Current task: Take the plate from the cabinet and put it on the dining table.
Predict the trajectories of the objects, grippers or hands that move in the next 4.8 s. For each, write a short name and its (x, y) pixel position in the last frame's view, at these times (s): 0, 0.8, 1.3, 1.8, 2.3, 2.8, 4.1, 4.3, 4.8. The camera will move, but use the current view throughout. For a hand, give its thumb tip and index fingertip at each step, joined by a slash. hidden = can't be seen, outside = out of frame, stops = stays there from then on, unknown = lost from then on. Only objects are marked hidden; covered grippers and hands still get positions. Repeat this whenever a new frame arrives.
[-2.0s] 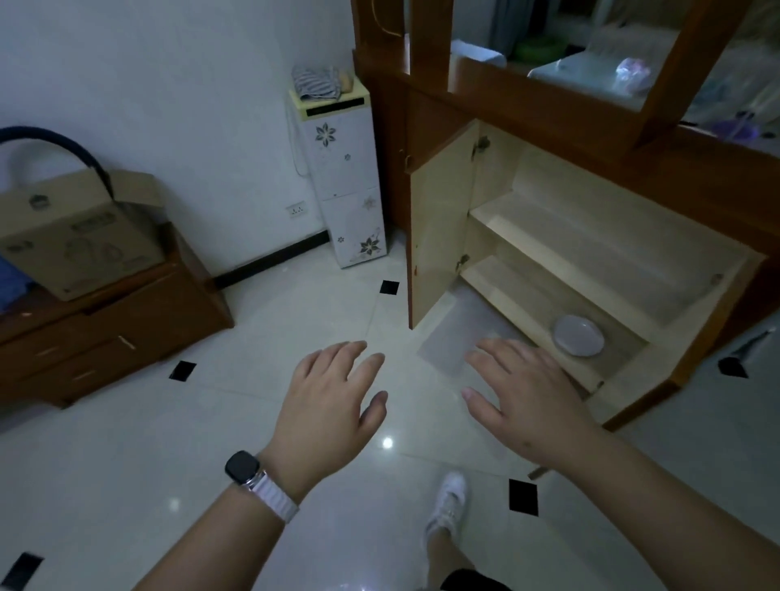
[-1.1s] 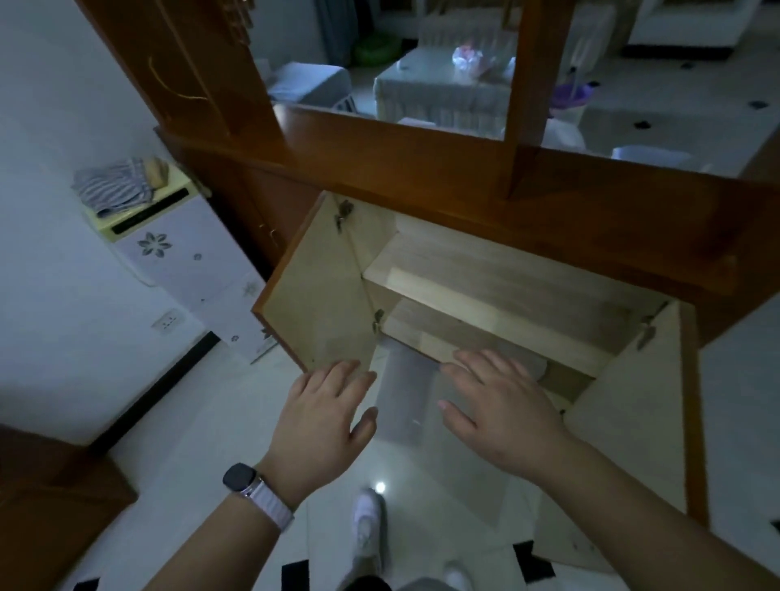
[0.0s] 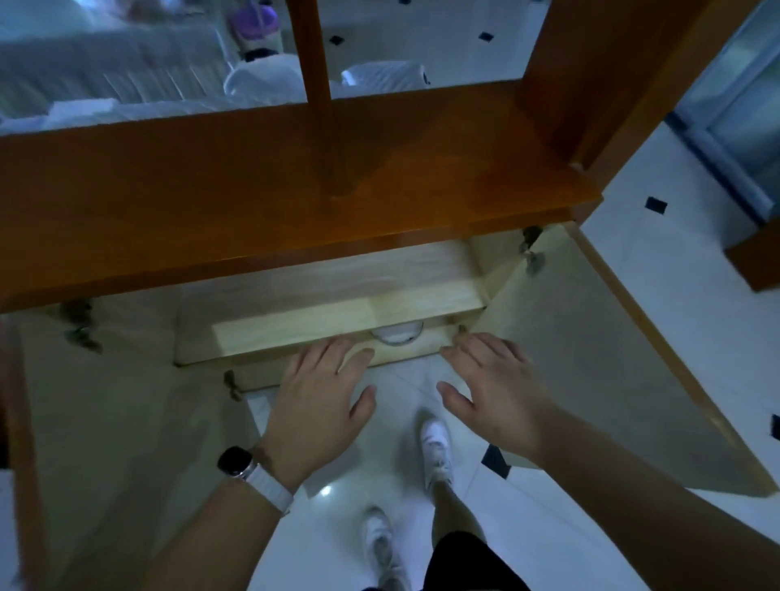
white plate with cartoon cats: (397, 329) (397, 329) (397, 329) (396, 323) (395, 324) (388, 353) (493, 463) (653, 528) outside
left hand: (367, 388)/(363, 359) (376, 370)/(375, 356) (378, 345)/(369, 349) (378, 326)/(376, 329) (373, 337)/(371, 327) (369, 365)/(363, 350) (414, 470)/(420, 427) (548, 532)/(543, 446) outside
right hand: (446, 384)/(451, 357) (409, 359)/(412, 346) (418, 334)/(424, 334) (415, 320)/(417, 317) (413, 325)/(416, 317) (408, 358)/(408, 342) (577, 487)/(574, 439) (768, 583)/(761, 478) outside

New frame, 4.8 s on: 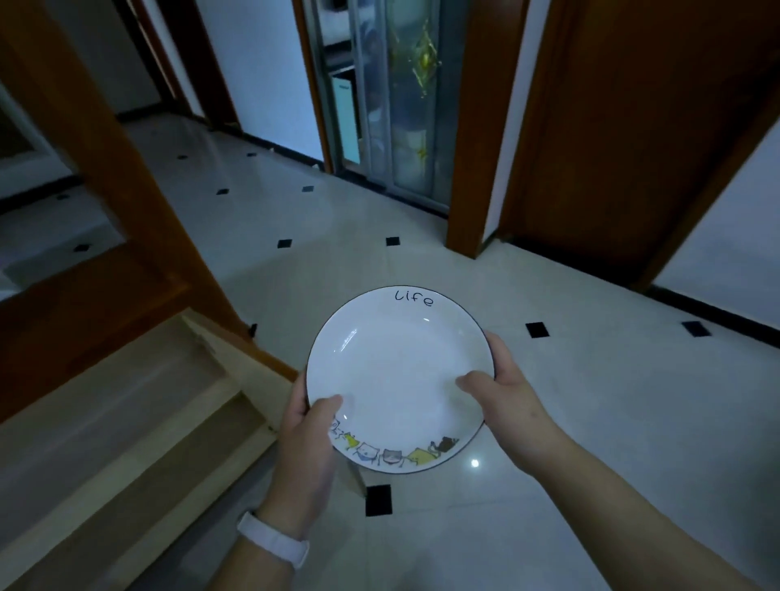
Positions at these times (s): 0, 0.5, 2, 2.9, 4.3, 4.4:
white plate with cartoon cats: (400, 379) (728, 353) outside outside hidden hidden
left hand: (341, 401)/(343, 359) (563, 356)/(585, 322) outside outside unknown
right hand: (460, 378)/(455, 330) (721, 389)/(737, 340) outside outside unknown

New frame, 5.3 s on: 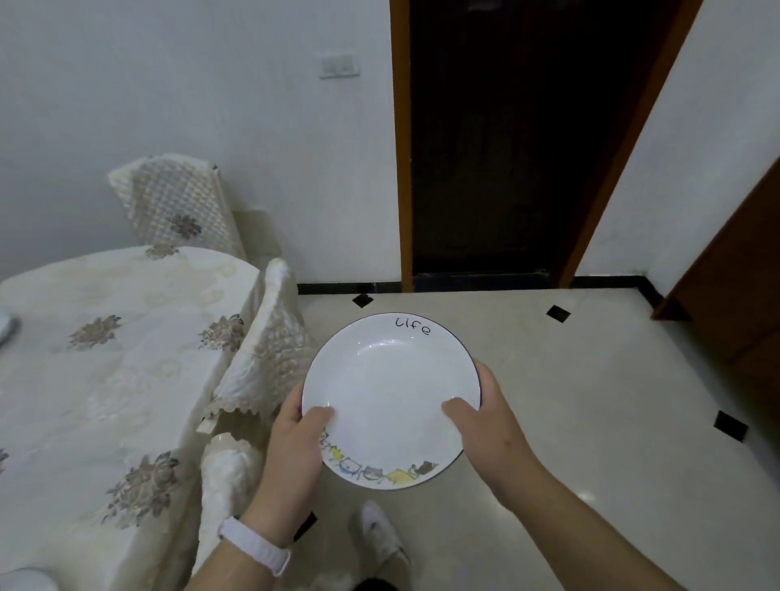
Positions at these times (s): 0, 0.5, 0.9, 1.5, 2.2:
white plate with cartoon cats: (391, 401) (320, 283) (236, 271) (151, 305) (163, 345)
left hand: (329, 412)/(339, 375) (281, 296)/(280, 271) (195, 292)/(189, 265) (122, 342)/(96, 319) (157, 373)/(137, 371)
right hand: (448, 403)/(446, 362) (360, 278)/(355, 251) (274, 259)/(268, 238) (187, 285)/(167, 271) (185, 321)/(168, 320)

